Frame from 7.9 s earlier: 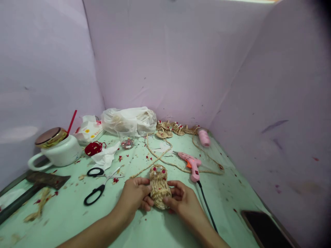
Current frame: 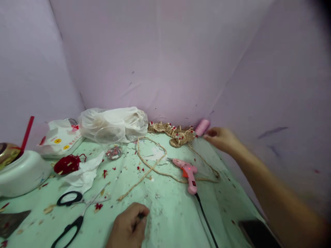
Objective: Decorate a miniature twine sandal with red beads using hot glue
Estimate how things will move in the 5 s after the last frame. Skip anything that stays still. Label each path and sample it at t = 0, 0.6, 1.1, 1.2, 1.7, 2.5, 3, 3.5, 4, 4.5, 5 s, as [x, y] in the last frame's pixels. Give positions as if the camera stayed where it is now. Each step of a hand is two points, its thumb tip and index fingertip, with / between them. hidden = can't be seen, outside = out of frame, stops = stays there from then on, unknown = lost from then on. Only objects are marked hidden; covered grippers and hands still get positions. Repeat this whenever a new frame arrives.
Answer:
pink hot glue gun: [187, 171] [188, 171] [206, 161] [213, 158] [208, 164] [200, 161] [199, 152] [196, 154] [200, 151] [196, 149] [194, 148]
long braided jute twine: [154, 169] [154, 169] [154, 169] [154, 169] [154, 169] [154, 169] [154, 169] [154, 169] [156, 168] [178, 189] hidden
left hand: [147, 218]/[149, 220] [137, 221]/[144, 216] [111, 187]/[115, 181] [121, 195]/[125, 187] [127, 198]/[130, 196] [126, 198]/[130, 198] [125, 196]/[127, 199] [128, 188]/[127, 184] [195, 178]/[190, 172] [171, 206]/[175, 210] unknown
right hand: [205, 138]/[207, 137] [187, 190]/[192, 179] [210, 176]/[213, 169] [214, 175]/[219, 168] [215, 172]/[217, 166] [210, 167]/[209, 162] [206, 160]/[206, 156] [197, 157]/[195, 153] [202, 155]/[205, 153] [198, 151]/[201, 150] [195, 151]/[197, 149]

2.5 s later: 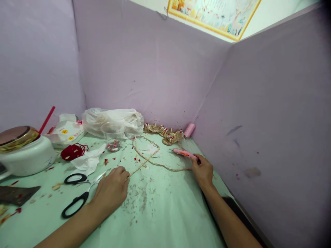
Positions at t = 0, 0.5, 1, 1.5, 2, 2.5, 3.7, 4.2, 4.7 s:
pink hot glue gun: [187, 154] [187, 148] [184, 147] [187, 147] [184, 146] [182, 145] [185, 147] [203, 131] [210, 132]
long braided jute twine: [149, 161] [149, 161] [149, 161] [150, 162] [169, 174] hidden [134, 193] [127, 161] [127, 161]
left hand: [127, 178]/[129, 180] [126, 176]/[127, 180] [130, 167]/[128, 166] [182, 166]/[179, 163] [163, 178]/[166, 182] unknown
right hand: [194, 157]/[194, 154] [192, 154]/[192, 152] [184, 149]/[183, 147] [189, 150]/[192, 149] [186, 148]/[188, 148] [184, 148]/[186, 147] [185, 149]/[186, 152] [210, 143]/[206, 142] [218, 145]/[214, 144]

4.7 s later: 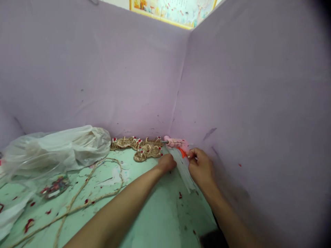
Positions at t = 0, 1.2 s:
pink hot glue gun: [179, 145] [156, 177]
long braided jute twine: [70, 212] [89, 207]
left hand: [177, 165]/[175, 162] [50, 223]/[55, 223]
right hand: [193, 160]/[189, 159] [115, 195]/[114, 197]

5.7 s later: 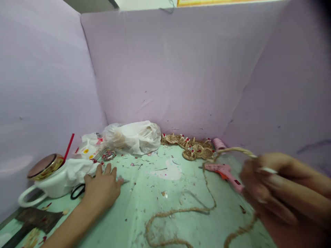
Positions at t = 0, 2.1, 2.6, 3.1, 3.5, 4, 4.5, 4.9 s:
long braided jute twine: hidden hidden hidden [147, 207] [170, 164] [173, 172] [174, 170] [166, 159]
black-handled scissors: [85, 189] [92, 185] stops
crumpled white tissue: [77, 171] [89, 169] stops

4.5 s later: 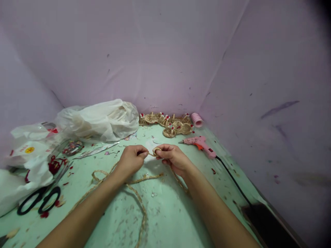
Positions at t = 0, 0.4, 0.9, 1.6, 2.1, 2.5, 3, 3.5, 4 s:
long braided jute twine: [153, 153] [143, 143] [149, 160] [146, 154] [143, 153] [132, 164] [136, 172] [133, 174] [129, 178]
left hand: [147, 153]/[149, 156] [125, 137]/[124, 139] [127, 175]/[124, 175] [151, 154]/[147, 156] [146, 152]/[143, 147] [132, 144]/[135, 153] [146, 150]/[143, 154] [148, 154]/[145, 160] [144, 156]/[143, 161]
right hand: [155, 152]/[156, 150] [162, 159]/[159, 158] [163, 148]/[159, 152] [150, 148]/[148, 158] [147, 153]/[146, 147] [148, 160]/[147, 157] [167, 137]/[168, 139] [155, 149]/[150, 144] [159, 144]/[157, 140]

